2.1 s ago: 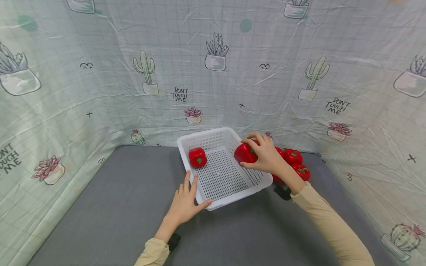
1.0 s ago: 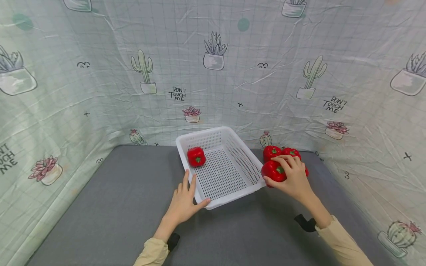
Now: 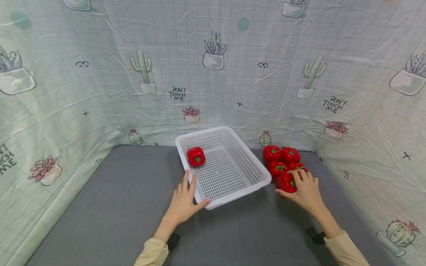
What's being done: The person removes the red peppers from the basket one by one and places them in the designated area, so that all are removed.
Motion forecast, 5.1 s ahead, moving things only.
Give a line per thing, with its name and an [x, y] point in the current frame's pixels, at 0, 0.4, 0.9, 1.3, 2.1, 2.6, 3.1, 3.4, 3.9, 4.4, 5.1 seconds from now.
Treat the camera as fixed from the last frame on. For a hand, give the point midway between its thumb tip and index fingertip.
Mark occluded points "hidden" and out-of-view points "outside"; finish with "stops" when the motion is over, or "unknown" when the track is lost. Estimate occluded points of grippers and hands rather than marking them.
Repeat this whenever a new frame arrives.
right hand: [283, 183] [281, 184] [279, 186] [279, 185] [282, 186] [282, 187] [282, 187] [281, 186] [279, 179] [266, 163] [234, 134]

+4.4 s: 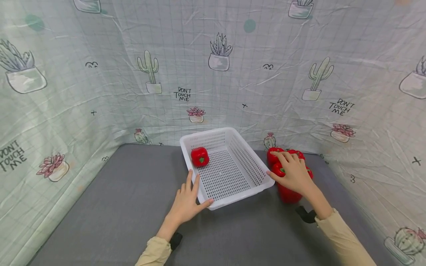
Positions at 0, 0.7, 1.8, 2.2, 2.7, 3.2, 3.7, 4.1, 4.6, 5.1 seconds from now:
right hand: [270, 164] [238, 135] [203, 135] [200, 144] [197, 156] [201, 158] stops

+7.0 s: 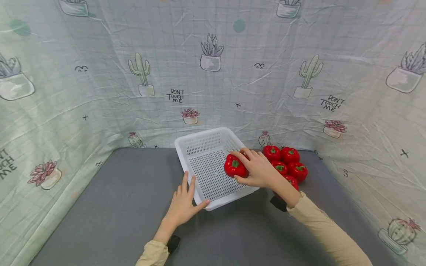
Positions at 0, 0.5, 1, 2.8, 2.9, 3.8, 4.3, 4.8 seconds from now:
red bell pepper: [236, 166] [250, 170] [270, 174] [312, 184] [312, 184] [308, 188] stops
right hand: [232, 166] [248, 170] [269, 173] [313, 183] [313, 183] [307, 187] stops

